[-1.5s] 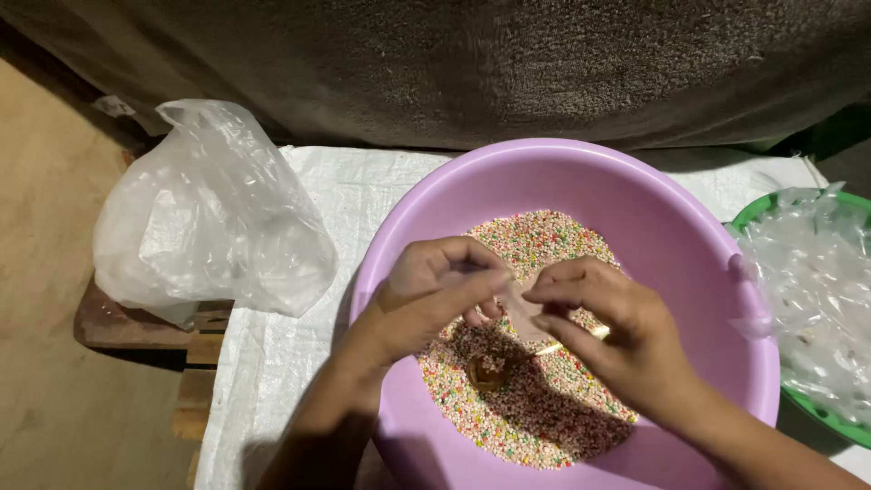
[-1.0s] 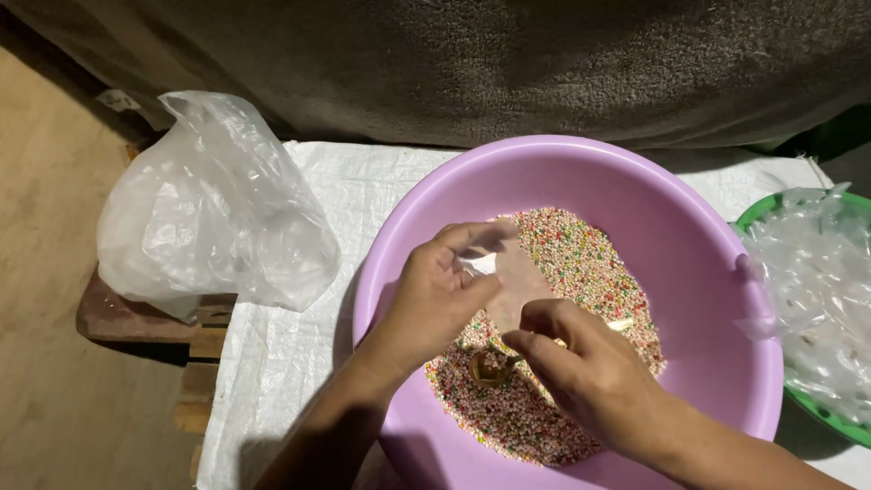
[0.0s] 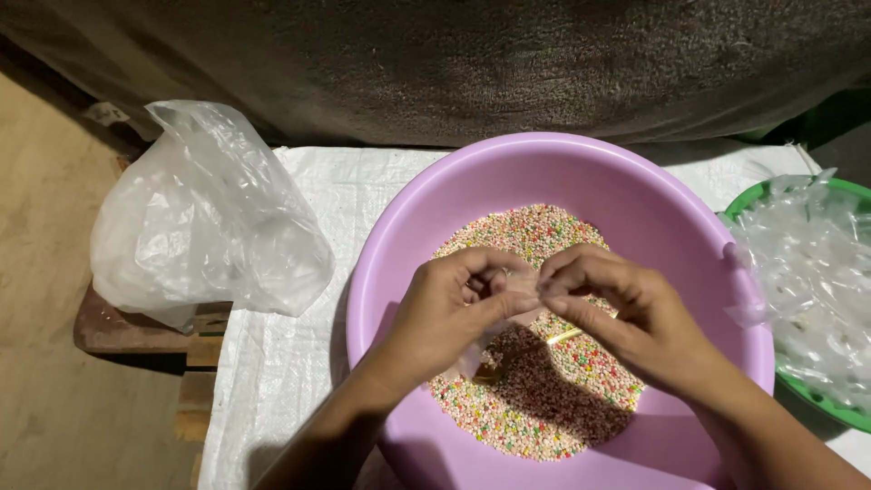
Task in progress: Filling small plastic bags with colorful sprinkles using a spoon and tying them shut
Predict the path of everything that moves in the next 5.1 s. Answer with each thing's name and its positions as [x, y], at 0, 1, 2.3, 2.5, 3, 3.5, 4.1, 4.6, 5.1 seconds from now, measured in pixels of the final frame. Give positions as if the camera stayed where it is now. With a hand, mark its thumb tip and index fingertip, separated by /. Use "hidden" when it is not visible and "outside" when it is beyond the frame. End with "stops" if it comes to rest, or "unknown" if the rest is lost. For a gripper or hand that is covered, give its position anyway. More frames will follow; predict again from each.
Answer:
gold metal spoon: [555, 340] [540, 361] [648, 235] [636, 227] [626, 284] [575, 350] [617, 223] [587, 328] [569, 343]
small clear plastic bag: [517, 297] [505, 276] [515, 278] [516, 278] [506, 263] [497, 260] [501, 261] [488, 253] [494, 268]
left hand: [528, 305]/[532, 271] [526, 287]/[512, 279] [519, 296]/[515, 295] [522, 297]/[520, 290] [514, 282]/[511, 272] [512, 287]/[499, 261] [510, 281]/[504, 254] [506, 284]/[507, 248] [515, 289]/[531, 270]
right hand: [551, 305]/[548, 309] [581, 351]/[572, 350] [748, 222]/[707, 211] [731, 216]/[693, 207] [695, 298]/[653, 286] [621, 341]/[598, 340] [729, 214]/[696, 200] [652, 347]/[610, 326] [525, 276]/[531, 279]

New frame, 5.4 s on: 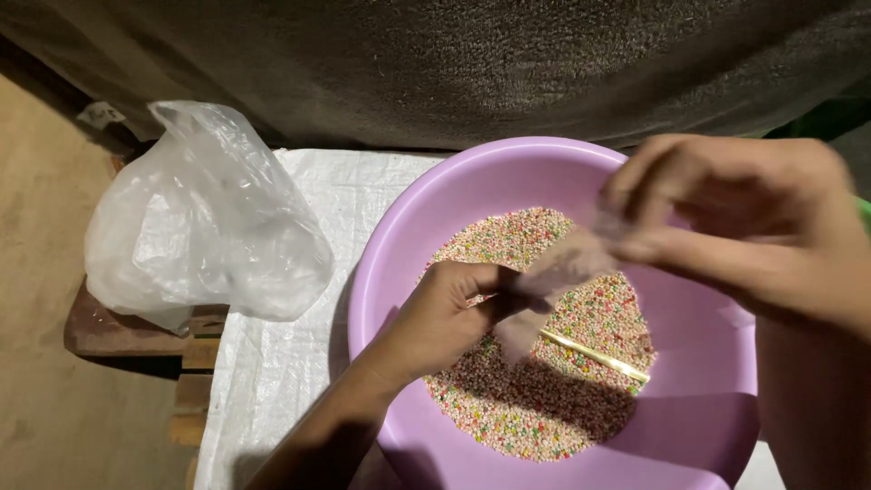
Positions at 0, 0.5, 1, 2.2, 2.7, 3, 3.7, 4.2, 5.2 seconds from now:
small clear plastic bag: [555, 275] [578, 221] [667, 171] [676, 148] [483, 178] [505, 206] [675, 229] [618, 247] [560, 221]
left hand: [537, 300]/[551, 296] [612, 246]/[630, 243] [583, 274]/[619, 286] [564, 223]/[559, 260] [533, 202]/[552, 212] [556, 203]/[566, 238] [620, 299]/[594, 319] [625, 266]/[620, 271] [527, 208]/[543, 199]
right hand: [624, 249]/[647, 251] [607, 206]/[613, 136] [814, 51]/[854, 24] [865, 34]/outside [528, 208]/[498, 187] [559, 169]/[542, 176] [801, 53]/[808, 89] [708, 106]/[650, 105] [617, 248]/[595, 258]

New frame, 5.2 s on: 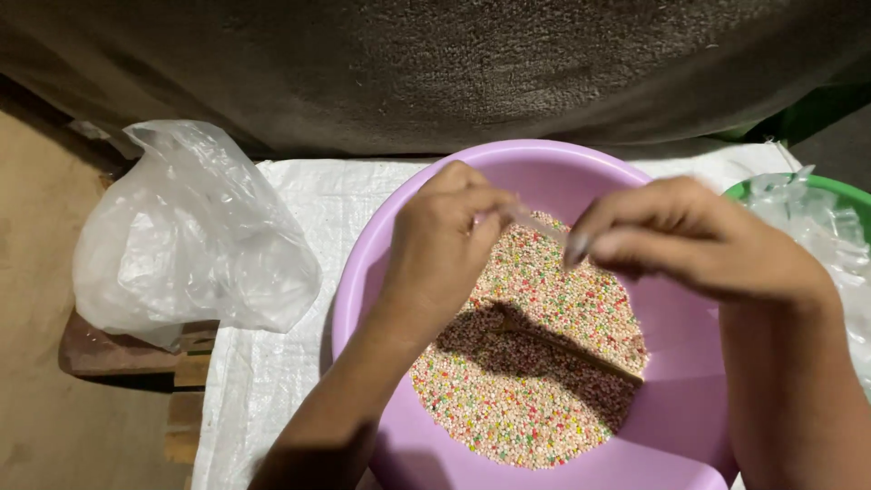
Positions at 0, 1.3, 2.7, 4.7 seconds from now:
small clear plastic bag: [538, 226] [499, 198] [512, 179] hidden
left hand: [505, 214]/[520, 204] [508, 192]/[503, 190] [517, 197]/[522, 200] [281, 275]/[275, 263]
right hand: [595, 253]/[574, 263] [585, 195]/[557, 160] [545, 204]/[536, 211] [712, 380]/[699, 335]

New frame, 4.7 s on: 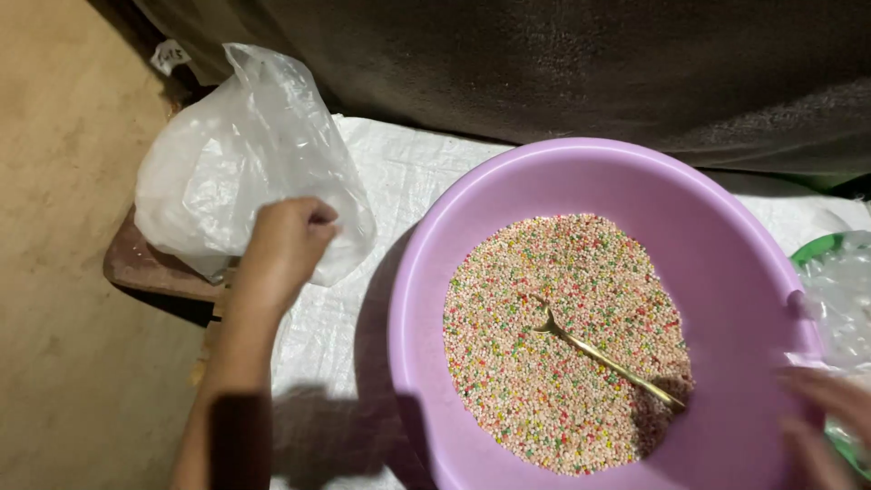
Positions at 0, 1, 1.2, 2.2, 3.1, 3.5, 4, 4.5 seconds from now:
gold metal spoon: [599, 358] [599, 358] [599, 358] [599, 358] [599, 358] [599, 358] [599, 358] [561, 324]
small clear plastic bag: hidden [542, 231] [590, 268] [536, 336] [531, 318] [489, 303] [497, 299] [501, 323]
left hand: [342, 228]/[337, 216] [527, 209]/[553, 216] [592, 265]/[607, 271] [572, 285]/[579, 267] [525, 221]/[547, 230] [544, 257]/[541, 254] [554, 276]/[545, 267] [559, 299]/[536, 277]
right hand: [755, 426]/[748, 378] [646, 294]/[549, 289] [639, 222]/[568, 218] [533, 401]/[527, 399] [553, 416]/[548, 415] [582, 372]/[585, 364] [581, 321]/[579, 308] [588, 359]/[594, 347]

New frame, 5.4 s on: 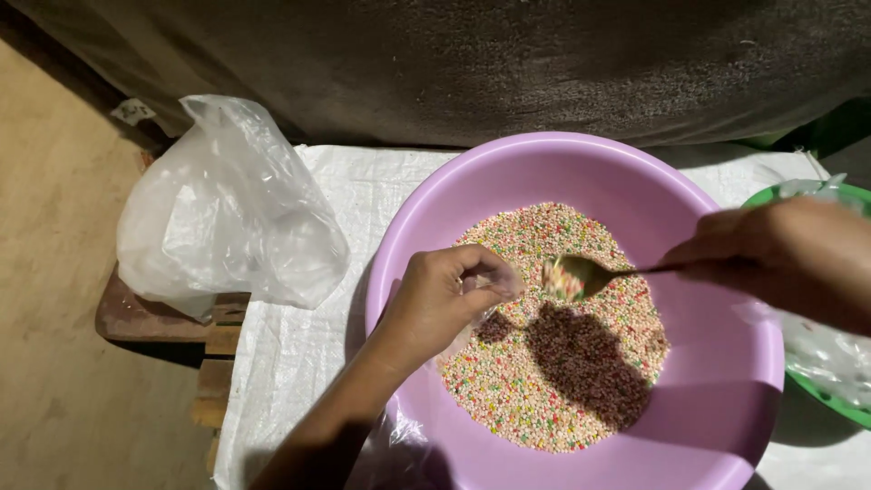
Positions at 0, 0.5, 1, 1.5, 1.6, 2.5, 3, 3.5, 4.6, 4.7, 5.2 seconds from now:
gold metal spoon: [626, 274] [628, 248] [623, 239] [626, 250] [626, 249] [611, 317] [634, 314] [615, 249] [573, 337] stops
small clear plastic bag: [476, 310] [512, 292] [505, 295] [505, 270] [508, 270] [501, 278] [500, 283] [500, 280] [543, 242] [548, 242] [578, 246]
left hand: [515, 290]/[514, 285] [523, 297]/[532, 292] [528, 309]/[526, 292] [504, 277]/[513, 268] [503, 275]/[511, 265] [515, 287]/[510, 270] [514, 293]/[526, 270] [510, 292]/[518, 250] [554, 229]/[555, 181] [551, 242]/[557, 189] [585, 290]/[583, 211]
right hand: [683, 276]/[655, 269] [690, 248]/[660, 237] [686, 240]/[650, 225] [687, 249]/[656, 236] [685, 250]/[656, 235] [651, 298]/[662, 302] [685, 310]/[661, 309] [679, 248]/[653, 236] [576, 232]/[580, 220] [588, 225]/[591, 215] [641, 217]/[646, 210]

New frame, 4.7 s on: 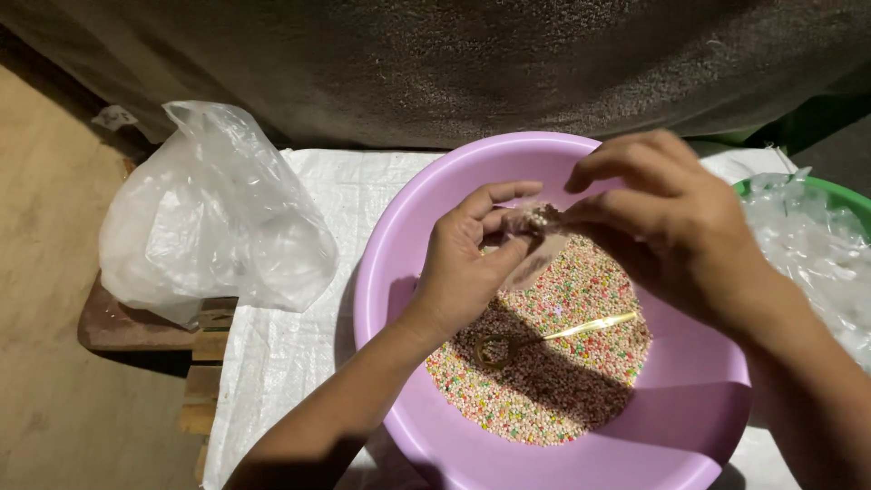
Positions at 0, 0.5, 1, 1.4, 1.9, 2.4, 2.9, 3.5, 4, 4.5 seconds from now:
small clear plastic bag: [531, 242] [560, 245] [559, 265] [549, 266] [553, 251] [539, 253] [578, 211] [647, 175] [500, 212] [557, 236]
left hand: [535, 243]/[539, 190] [568, 288]/[565, 212] [558, 269]/[561, 250] [559, 262]/[560, 252] [571, 274]/[583, 254] [576, 286]/[568, 253] [570, 269]/[587, 287] [568, 285]/[587, 311] [520, 260]/[542, 278] [537, 272]/[552, 308]
right hand: [568, 225]/[571, 215] [617, 215]/[622, 209] [625, 233]/[629, 222] [599, 254]/[589, 231] [583, 252]/[571, 249] [574, 242]/[573, 241] [631, 114]/[637, 129] [699, 58]/[707, 53] [548, 246]/[529, 243] [564, 189]/[545, 210]

